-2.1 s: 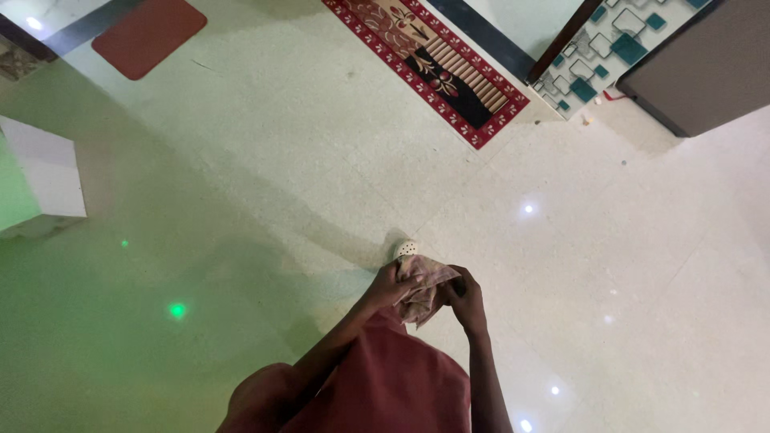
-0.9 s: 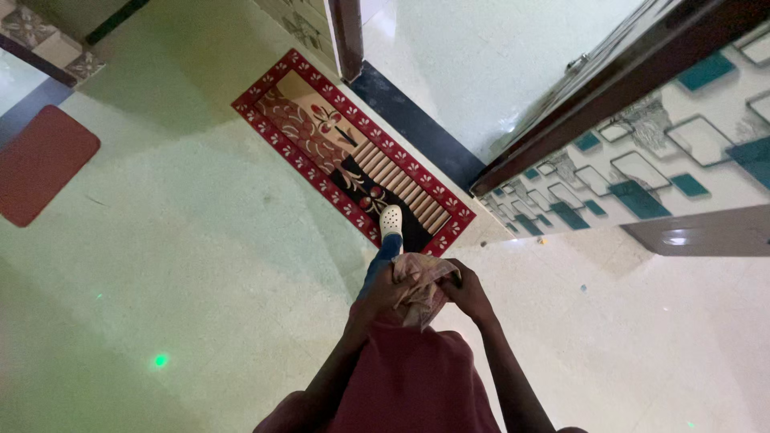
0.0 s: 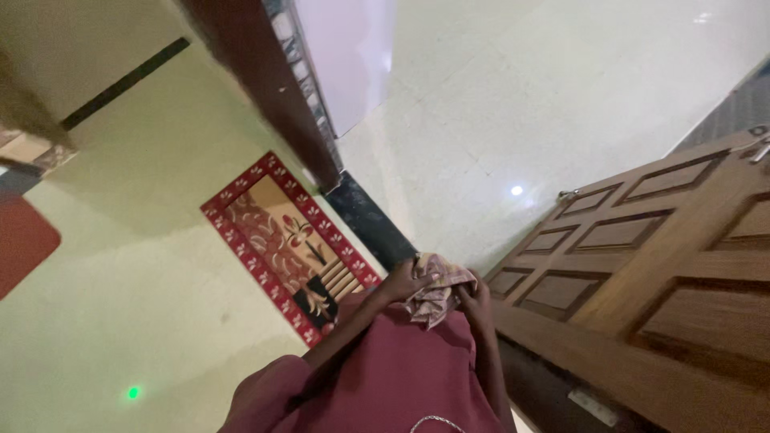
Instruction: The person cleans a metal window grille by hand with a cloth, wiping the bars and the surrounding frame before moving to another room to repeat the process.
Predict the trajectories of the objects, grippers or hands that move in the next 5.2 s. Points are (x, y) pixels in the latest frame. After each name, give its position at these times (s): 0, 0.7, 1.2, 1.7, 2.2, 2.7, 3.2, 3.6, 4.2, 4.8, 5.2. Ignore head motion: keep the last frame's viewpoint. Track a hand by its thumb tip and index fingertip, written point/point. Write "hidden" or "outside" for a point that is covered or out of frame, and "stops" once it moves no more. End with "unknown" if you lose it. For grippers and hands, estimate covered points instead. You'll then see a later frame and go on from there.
pink and cream patterned cloth: (438, 287) (499, 67) outside outside outside outside outside outside outside outside outside
left hand: (437, 277)/(430, 265) (502, 57)/(496, 57) outside outside outside outside outside outside outside outside outside
right hand: (455, 281)/(455, 271) (522, 57)/(525, 53) outside outside outside outside outside outside outside outside outside

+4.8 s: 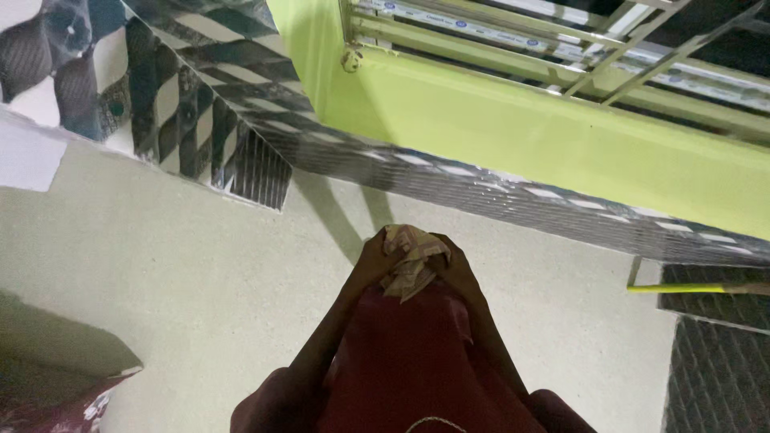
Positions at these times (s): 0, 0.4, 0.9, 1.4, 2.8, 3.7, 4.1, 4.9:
pink and cream patterned cloth: (411, 259) (445, 171) (477, 61) (449, 13) (440, 18) (451, 21) (477, 32) (500, 47)
white-framed sliding glass window pane: (547, 14) (547, 14) (547, 14) outside outside outside outside outside
left hand: (407, 247)/(400, 230) (439, 154)/(435, 146) outside outside outside outside outside outside
right hand: (425, 257)/(426, 235) (454, 158)/(455, 142) (497, 51)/(501, 36) (469, 9)/outside (455, 15)/outside (466, 14)/outside (494, 31)/(502, 17) (520, 33)/(534, 7)

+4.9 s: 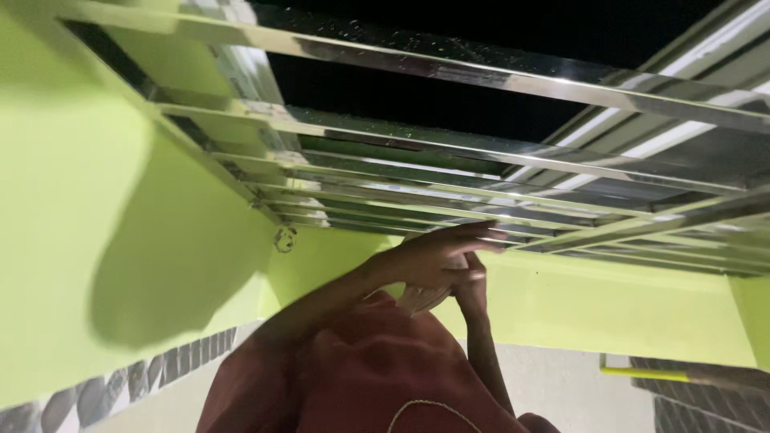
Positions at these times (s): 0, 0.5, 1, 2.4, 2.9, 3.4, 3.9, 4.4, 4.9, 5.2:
pink and cream patterned cloth: (431, 286) (391, 278) (430, 244) (307, 187) (406, 207) (541, 243) (329, 214) (394, 226) (480, 236) (433, 230)
left hand: (480, 275)/(502, 239) (379, 302)/(354, 265) (416, 257)/(400, 224) (298, 201)/(292, 174) (402, 216)/(404, 193) (539, 269)/(552, 246) (327, 236)/(331, 218) (396, 239)/(397, 208) (479, 247)/(483, 232) (355, 225)/(354, 204)
right hand: (449, 273)/(459, 243) (416, 271)/(411, 251) (444, 258)/(460, 221) (302, 205)/(301, 177) (408, 209)/(406, 196) (528, 261)/(539, 250) (338, 232)/(328, 221) (395, 240)/(393, 228) (476, 245)/(477, 232) (360, 236)/(356, 217)

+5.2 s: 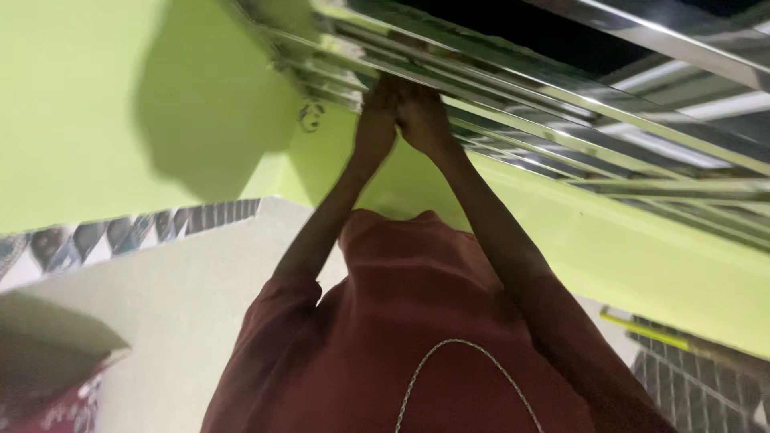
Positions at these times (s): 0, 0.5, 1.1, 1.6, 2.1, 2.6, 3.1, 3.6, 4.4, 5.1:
pink and cream patterned cloth: (485, 133) (393, 99) (590, 192) (517, 157) (406, 127) (531, 176) (519, 164) (453, 132) (523, 168) (341, 96)
left hand: (394, 108)/(398, 81) (380, 117)/(388, 81) (587, 220)/(610, 202) (496, 164)/(507, 147) (389, 135)/(398, 109) (490, 184)/(513, 160) (451, 181)/(461, 151) (440, 151)/(453, 120) (522, 171)/(532, 149) (325, 103)/(338, 85)
right hand: (397, 122)/(396, 97) (400, 116)/(393, 89) (618, 210)/(613, 188) (501, 156)/(520, 130) (405, 134)/(404, 105) (524, 189)/(533, 167) (519, 168)/(516, 157) (448, 152)/(451, 132) (517, 172)/(542, 144) (330, 104)/(332, 84)

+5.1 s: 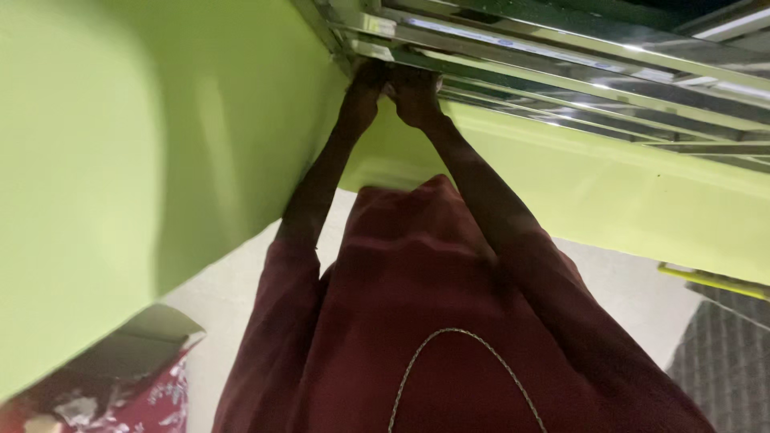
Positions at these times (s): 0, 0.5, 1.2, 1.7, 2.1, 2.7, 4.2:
pink and cream patterned cloth: (396, 82) (474, 104) outside outside outside outside outside
left hand: (379, 91)/(392, 70) (464, 117)/(478, 105) (507, 12)/(583, 4) outside outside outside (697, 66)/outside
right hand: (386, 93)/(387, 71) (463, 119)/(474, 92) (545, 73)/(610, 0) outside outside outside outside

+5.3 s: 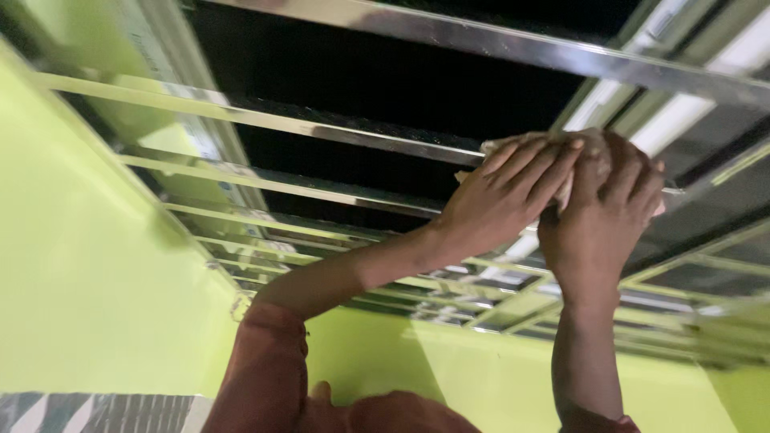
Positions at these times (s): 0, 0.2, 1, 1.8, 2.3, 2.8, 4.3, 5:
pink and cream patterned cloth: (568, 168) (496, 152) (289, 139) (564, 168) (371, 133) (241, 97) (486, 69) outside
left hand: (540, 193)/(569, 144) (470, 168)/(493, 117) unknown
right hand: (566, 185)/(588, 149) (486, 187)/(500, 127) (287, 131)/(283, 116) (581, 211)/(598, 173) (350, 166)/(364, 110) (186, 99)/(187, 85) (511, 89)/(501, 14) outside

